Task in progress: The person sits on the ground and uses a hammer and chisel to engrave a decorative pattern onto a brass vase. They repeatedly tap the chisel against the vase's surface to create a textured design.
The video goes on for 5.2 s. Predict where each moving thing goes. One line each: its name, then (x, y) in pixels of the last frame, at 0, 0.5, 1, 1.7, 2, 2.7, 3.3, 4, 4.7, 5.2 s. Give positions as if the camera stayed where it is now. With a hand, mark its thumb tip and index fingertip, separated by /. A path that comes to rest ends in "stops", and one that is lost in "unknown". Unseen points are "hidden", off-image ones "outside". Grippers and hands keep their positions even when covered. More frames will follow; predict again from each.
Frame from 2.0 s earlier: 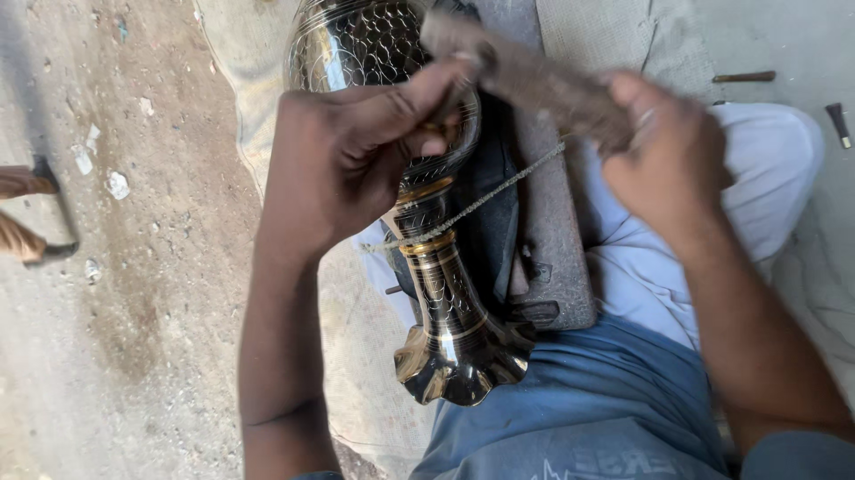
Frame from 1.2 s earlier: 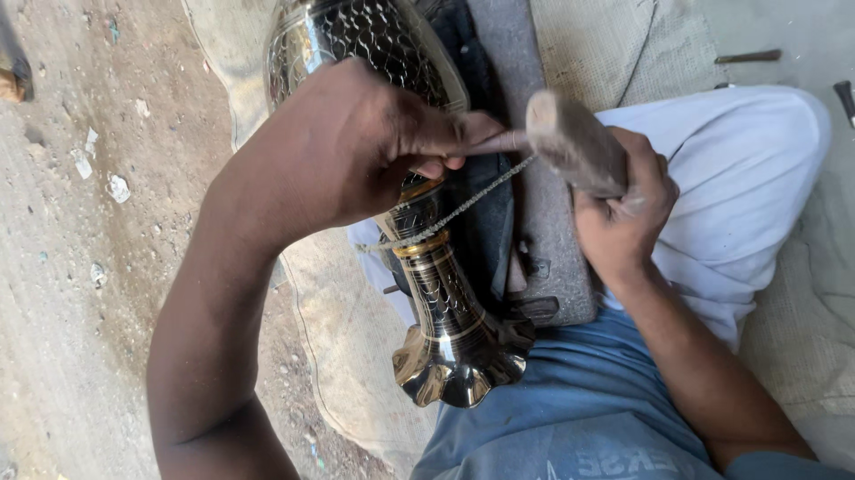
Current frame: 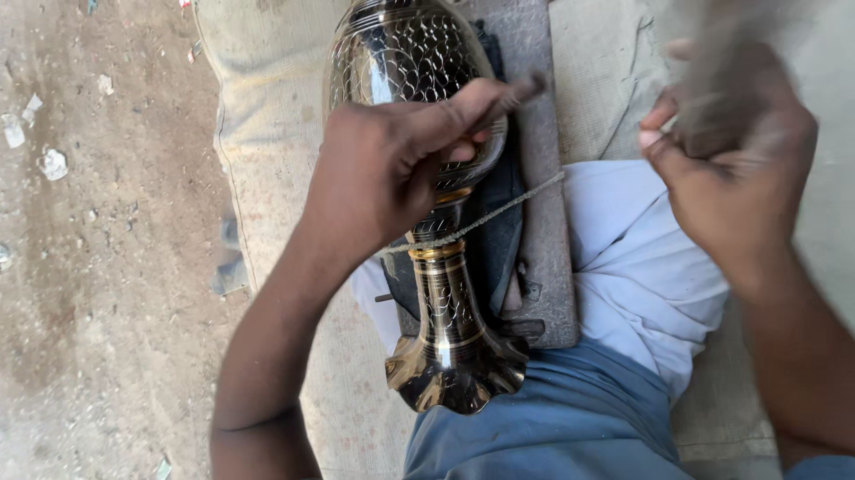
wooden mallet stick: (728, 80) (596, 23) outside (655, 18) (638, 85) outside outside outside (632, 60) outside
small metal chisel: (497, 107) (402, 134) (358, 135) (433, 86) (477, 102) (408, 108) (341, 117) (367, 105) (455, 85) (417, 93)
left hand: (430, 145)/(492, 93) (404, 148)/(381, 97) (405, 144)/(351, 110) (430, 129)/(426, 71) (448, 147)/(479, 90) (412, 142)/(400, 83) (385, 133)/(325, 88) (386, 129)/(351, 73) (429, 136)/(457, 74) (396, 130)/(415, 77)
right hand: (657, 130)/(688, 72) (719, 39)/outside (724, 20)/outside (742, 65)/(705, 5) (638, 139)/(651, 77) (655, 6)/outside outside outside (657, 123)/(645, 49) (643, 57)/outside

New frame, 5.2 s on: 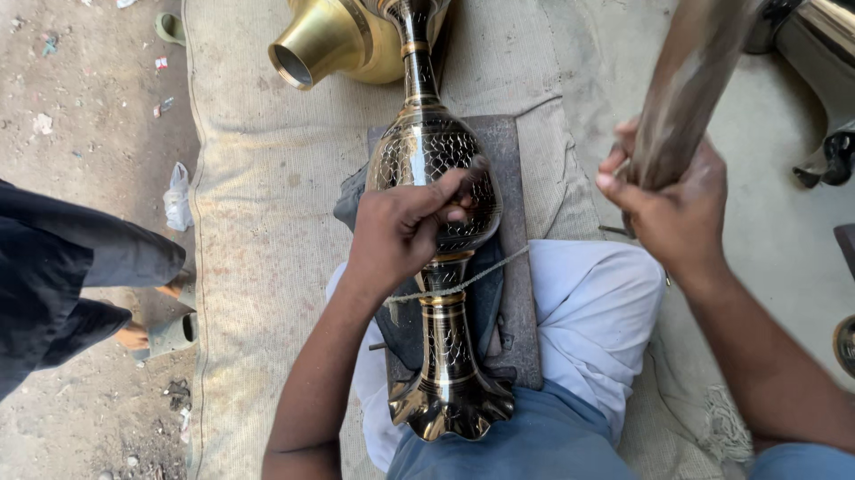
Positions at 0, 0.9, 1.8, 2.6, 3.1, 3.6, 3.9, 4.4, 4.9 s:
wooden mallet stick: (681, 100) (554, 114) (588, 143) (524, 218) (599, 187) (573, 198) (641, 209) (537, 230) (577, 209)
small metal chisel: (466, 183) (418, 185) (432, 179) (490, 159) (523, 174) (508, 189) (519, 203) (516, 182) (508, 185)
left hand: (444, 204)/(469, 173) (432, 204)/(413, 173) (431, 205)/(434, 171) (484, 199)/(500, 141) (504, 204)/(536, 162) (480, 209)/(523, 176) (469, 213)/(527, 190) (490, 207)/(519, 186) (475, 197)/(519, 177)
right hand: (601, 178)/(602, 142) (593, 120)/(562, 95) (623, 167)/(610, 120) (533, 263)/(547, 227) (558, 235)/(574, 194) (579, 226)/(597, 199) (576, 243)/(601, 222) (553, 255)/(563, 230) (575, 228)/(580, 204)

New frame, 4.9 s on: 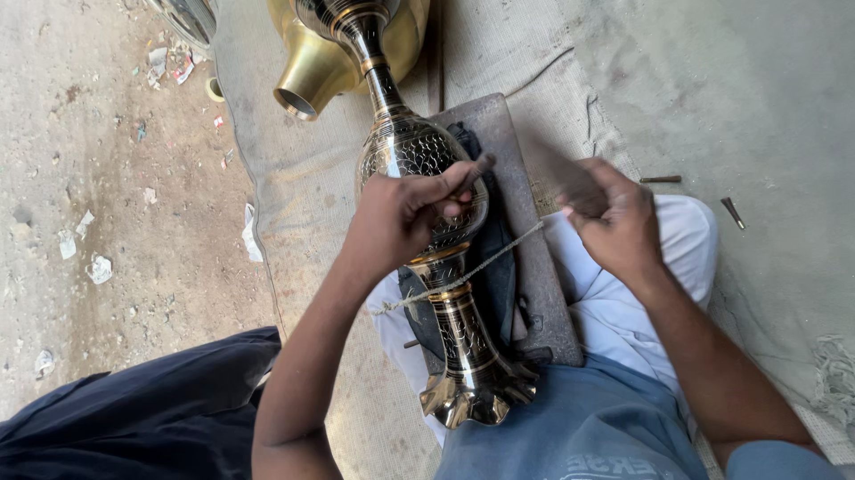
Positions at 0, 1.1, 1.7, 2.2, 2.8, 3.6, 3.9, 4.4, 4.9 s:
wooden mallet stick: (568, 180) (547, 144) (563, 215) (554, 155) (563, 133) (576, 144) (580, 179) (501, 373) (507, 366)
small metal chisel: (469, 179) (448, 180) (479, 214) (461, 183) (415, 186) (452, 184) (427, 189) (401, 327) (404, 336)
left hand: (443, 197)/(476, 169) (444, 203)/(454, 190) (454, 221)/(486, 214) (433, 208)/(460, 191) (422, 206)/(416, 173) (437, 214)/(455, 172) (422, 213)/(428, 179) (424, 328)/(406, 304) (423, 347)/(409, 314)
right hand: (570, 200)/(569, 175) (574, 164)/(571, 122) (553, 242)/(565, 227) (568, 188)/(574, 156) (588, 148)/(555, 117) (587, 181)/(567, 143) (615, 210)/(592, 174) (535, 428)/(531, 360) (540, 387)/(524, 365)

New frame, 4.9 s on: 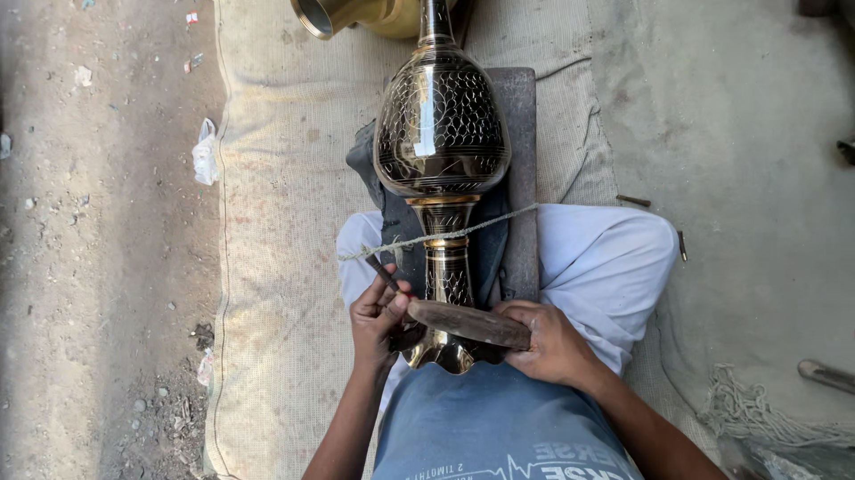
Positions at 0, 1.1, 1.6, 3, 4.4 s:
wooden mallet stick: (481, 327) (537, 186) (578, 173) (582, 189) (670, 140)
small metal chisel: (387, 277) (544, 146) (533, 147) (525, 157) (488, 125)
left hand: (406, 291)/(396, 257) (515, 162)/(559, 136) (513, 151)/(544, 143) (502, 166)/(534, 152) (470, 135)/(499, 113)
right hand: (509, 351)/(497, 329) (550, 223)/(567, 189) (582, 206)/(600, 183) (589, 207)/(609, 191) (642, 141)/(645, 133)

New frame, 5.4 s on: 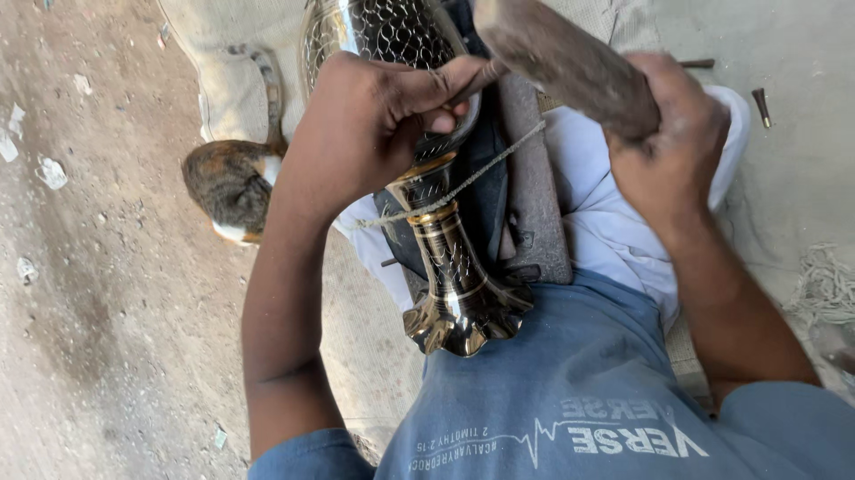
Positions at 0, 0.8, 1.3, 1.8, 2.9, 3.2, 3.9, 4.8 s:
wooden mallet stick: (581, 73) (653, 42) outside (571, 9) (676, 7) outside (563, 5) (687, 26)
small metal chisel: (470, 85) (464, 61) (381, 72) (388, 87) (435, 80) (389, 79) (369, 111) (413, 85)
left hand: (427, 115)/(453, 103) (439, 94)/(457, 77) (385, 101)/(380, 60) (396, 97)/(392, 72) (398, 113)/(423, 102) (389, 111)/(388, 71) (387, 119)/(362, 96) (395, 121)/(405, 85)
right hand: (599, 113)/(624, 69) (586, 98)/(603, 47) (674, 35)/(681, 19) (664, 34)/(653, 5) (581, 77)/(597, 27) (642, 11)/(657, 22) (649, 32)/(648, 30) (591, 101)/(605, 49)

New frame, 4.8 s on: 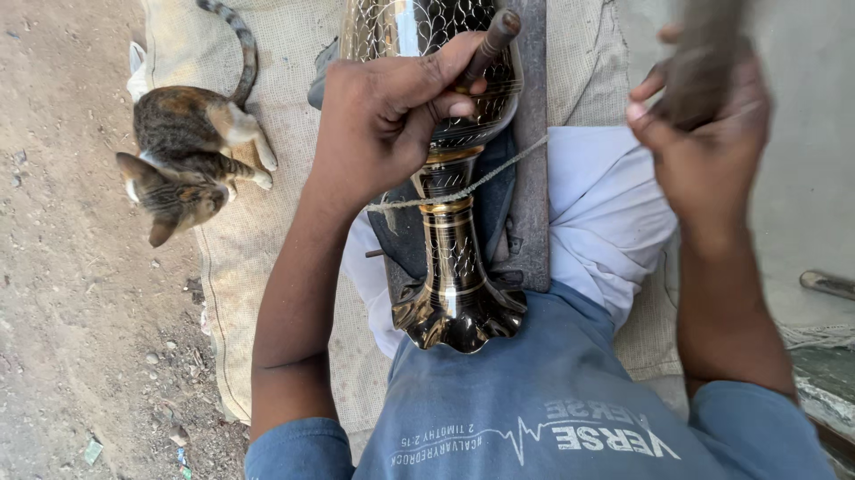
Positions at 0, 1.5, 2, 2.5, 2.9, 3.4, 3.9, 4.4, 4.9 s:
wooden mallet stick: (701, 64) (523, 108) (548, 233) (548, 233) (573, 230) (661, 100) outside outside hidden
small metal chisel: (484, 56) hidden hidden hidden (303, 68) (449, 43) (414, 79) (456, 80) (525, 68)
left hand: (446, 93)/(485, 52) (328, 106)/(304, 102) unknown
right hand: (628, 111)/(657, 63) (589, 202)/(617, 156) (780, 375)/(774, 368) (615, 288)/(626, 276) (569, 252)/(568, 213) (596, 181)/(623, 138) (698, 18)/outside (601, 16)/outside unknown

